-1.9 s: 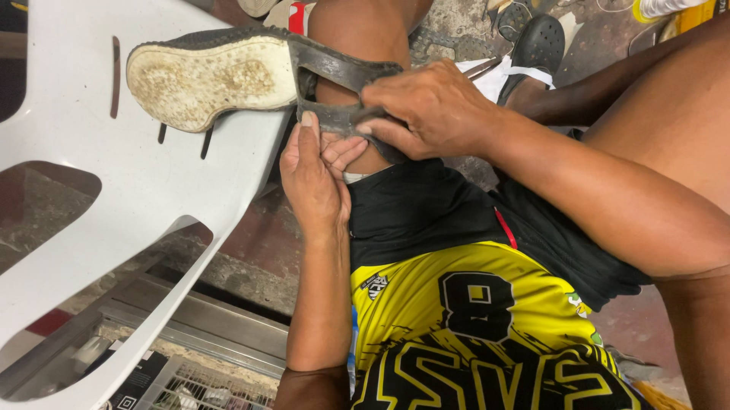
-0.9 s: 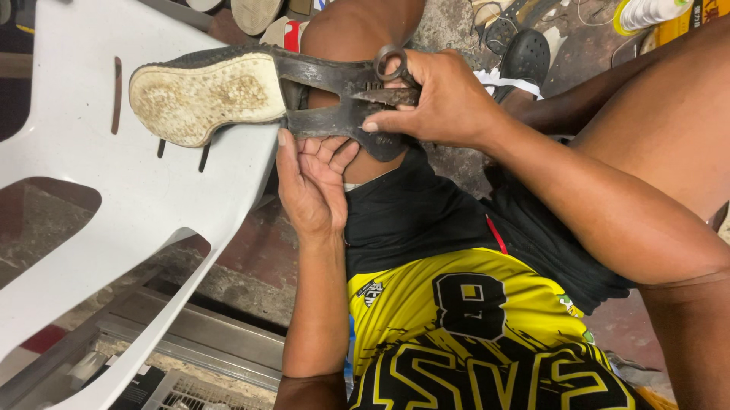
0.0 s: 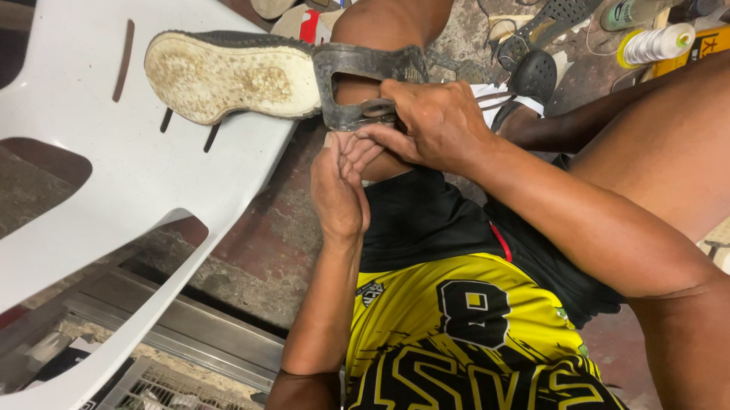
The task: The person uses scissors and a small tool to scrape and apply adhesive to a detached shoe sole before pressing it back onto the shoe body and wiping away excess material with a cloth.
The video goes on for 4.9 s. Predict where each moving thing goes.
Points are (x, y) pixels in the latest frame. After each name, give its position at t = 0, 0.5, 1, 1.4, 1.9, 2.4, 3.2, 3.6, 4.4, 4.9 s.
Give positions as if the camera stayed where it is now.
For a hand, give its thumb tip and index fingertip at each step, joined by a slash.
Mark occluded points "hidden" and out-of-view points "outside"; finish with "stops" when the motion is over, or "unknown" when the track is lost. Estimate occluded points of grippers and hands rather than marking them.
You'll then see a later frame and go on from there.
dark rubber shoe sole with cutout: (372, 88) (375, 92) (378, 91) (377, 91) (383, 92) (382, 102) (372, 89) (378, 86) (379, 95) (381, 98)
metal scissors: (405, 112) (410, 114) (409, 117) (411, 112) (410, 118) (431, 84) (391, 115) (392, 119) (401, 109) (405, 118)
left hand: (324, 136)/(366, 121) (325, 128)/(366, 124) (326, 129)/(363, 126) (326, 125)/(361, 124) (330, 124)/(361, 126) (365, 135)/(357, 112) (389, 138)/(357, 98) (395, 138)/(381, 122) (383, 136)/(362, 99) (388, 135)/(370, 100)
right hand: (364, 135)/(392, 103) (368, 145)/(394, 99) (368, 136)/(395, 101) (368, 142)/(389, 101) (372, 140)/(388, 100) (402, 105)/(417, 80) (363, 147)/(374, 105) (366, 139)/(364, 94) (372, 129)/(372, 110) (383, 136)/(372, 111)

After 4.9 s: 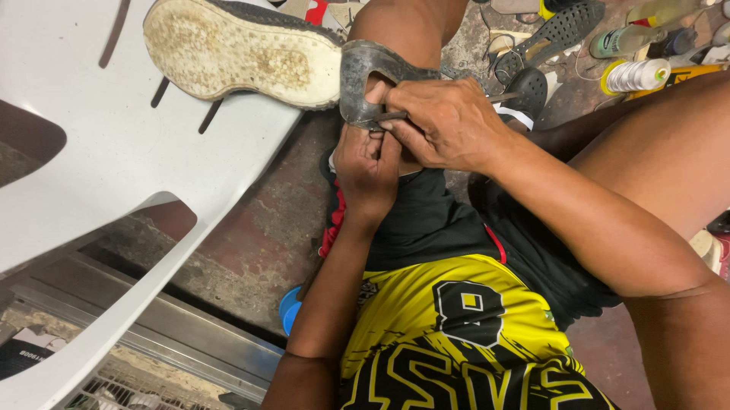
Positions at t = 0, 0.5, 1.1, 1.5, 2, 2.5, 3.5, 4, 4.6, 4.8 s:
left hand: (393, 126)/(378, 89) (391, 127)/(374, 87) (392, 129)/(373, 87) (384, 128)/(372, 116) (387, 130)/(377, 116) (390, 131)/(377, 114) (392, 133)/(376, 126) (390, 136)/(375, 127) (383, 141)/(371, 108) (383, 141)/(367, 98)
right hand: (391, 126)/(383, 99) (390, 126)/(387, 105) (394, 128)/(392, 109) (390, 109)/(396, 90) (392, 123)/(396, 103) (390, 118)/(397, 103) (398, 127)/(402, 109) (405, 135)/(400, 109) stops

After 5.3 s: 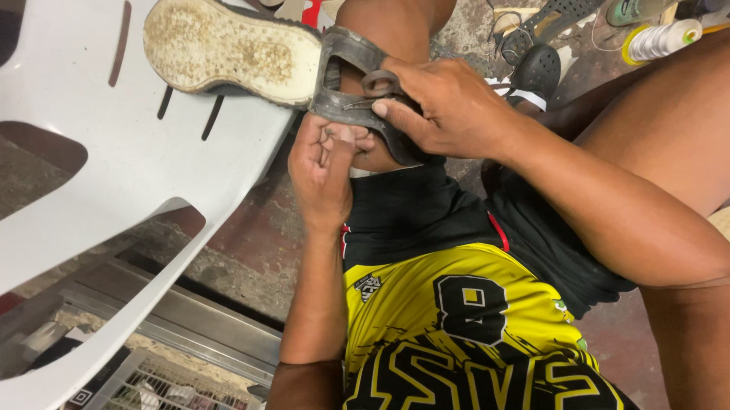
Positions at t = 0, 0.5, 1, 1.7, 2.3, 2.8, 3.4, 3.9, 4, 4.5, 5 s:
metal scissors: (403, 95) (396, 104) (393, 107) (404, 107) (412, 121) (409, 101) (422, 114) (418, 100) (413, 104) (390, 100) (388, 109)
left hand: (349, 126)/(350, 112) (308, 116)/(333, 122) (320, 117)/(341, 125) (319, 114)/(342, 126) (301, 111)/(326, 113) (344, 125)/(337, 106) (330, 116)/(344, 109) (332, 113)/(343, 99) (327, 115)/(343, 96) (371, 127)/(354, 99) (388, 134)/(371, 130)
right hand: (379, 107)/(381, 82) (377, 118)/(383, 101) (379, 123)/(380, 102) (387, 127)/(388, 107) (393, 137)/(392, 118) (388, 112)/(393, 89) (395, 133)/(399, 113) (396, 121)/(401, 107) (392, 119)/(395, 100) (361, 123)/(370, 90) (357, 130)/(376, 100)

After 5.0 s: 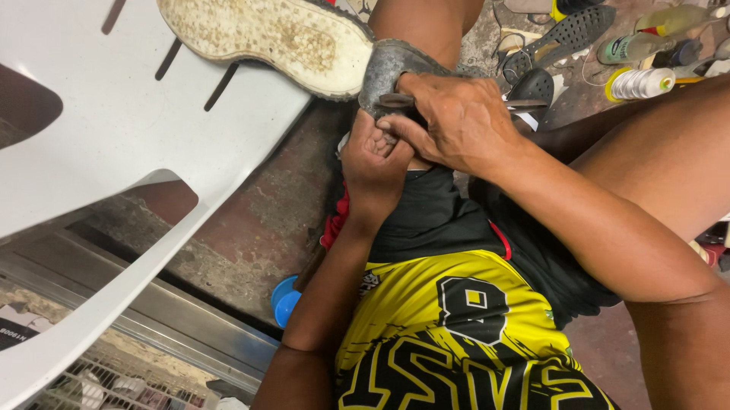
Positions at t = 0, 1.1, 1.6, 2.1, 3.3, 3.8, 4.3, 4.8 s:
left hand: (411, 132)/(395, 125) (413, 136)/(402, 114) (411, 136)/(402, 110) (410, 131)/(400, 118) (408, 135)/(398, 116) (408, 136)/(398, 119) (412, 141)/(402, 109) (409, 142)/(400, 109)
right hand: (388, 123)/(412, 95) (379, 131)/(409, 82) (380, 127)/(408, 93) (385, 127)/(407, 92) (379, 137)/(402, 86) (377, 129)/(398, 85) (381, 129)/(413, 84) (383, 132)/(399, 89)

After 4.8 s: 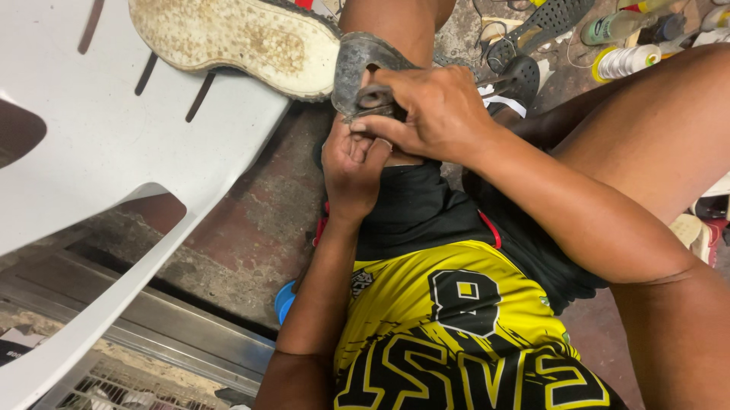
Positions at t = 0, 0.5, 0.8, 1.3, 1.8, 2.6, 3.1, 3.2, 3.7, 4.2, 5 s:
metal scissors: (401, 104) (407, 101) (402, 104) (399, 96) (399, 102) (406, 98) (403, 102) (407, 100) (405, 103) (414, 92) (402, 100)
left hand: (387, 138)/(376, 105) (392, 148)/(371, 89) (390, 151)/(372, 92) (385, 148)/(375, 100) (378, 157)/(367, 87) (380, 150)/(368, 87) (375, 159)/(368, 82) (372, 158)/(367, 84) (371, 157)/(369, 79) (365, 154)/(360, 83) (374, 158)/(373, 84)
right hand: (359, 128)/(373, 84) (365, 124)/(391, 82) (363, 123)/(388, 90) (363, 124)/(387, 76) (363, 127)/(379, 81) (366, 133)/(385, 71) (363, 125)/(384, 86) (365, 128)/(388, 83) (366, 121)/(384, 89) (370, 120)/(405, 84) (370, 122)/(380, 79)

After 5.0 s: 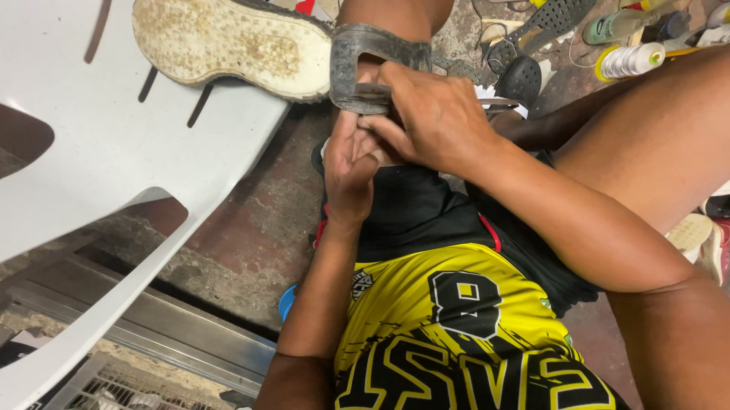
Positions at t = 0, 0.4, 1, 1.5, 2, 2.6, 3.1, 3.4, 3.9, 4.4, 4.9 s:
dark rubber shoe sole with cutout: (380, 66) (382, 66) (385, 62) (387, 60) (384, 63) (387, 57) (387, 65) (382, 75) (390, 76) (398, 72) (400, 70)
metal scissors: (399, 98) (403, 99) (406, 98) (410, 100) (410, 103) (413, 96) (431, 95) (469, 71) (512, 70) (456, 96) (439, 112)
left hand: (373, 156)/(371, 83) (372, 157)/(374, 83) (367, 158)/(377, 94) (371, 160)/(373, 80) (362, 155)/(361, 78) (363, 154)/(369, 83) (348, 136)/(359, 84) (351, 116)/(350, 95) (349, 114)/(341, 84) (352, 113)/(347, 69) (335, 104)/(354, 70)
right hand: (368, 120)/(377, 77) (369, 122)/(381, 76) (367, 120)/(383, 79) (372, 111)/(398, 92) (370, 121)/(383, 85) (368, 108)/(397, 78) (397, 124)/(406, 95) (444, 84)/(460, 69) (485, 78)/(493, 75) (421, 127)/(438, 71) (402, 123)/(423, 95)

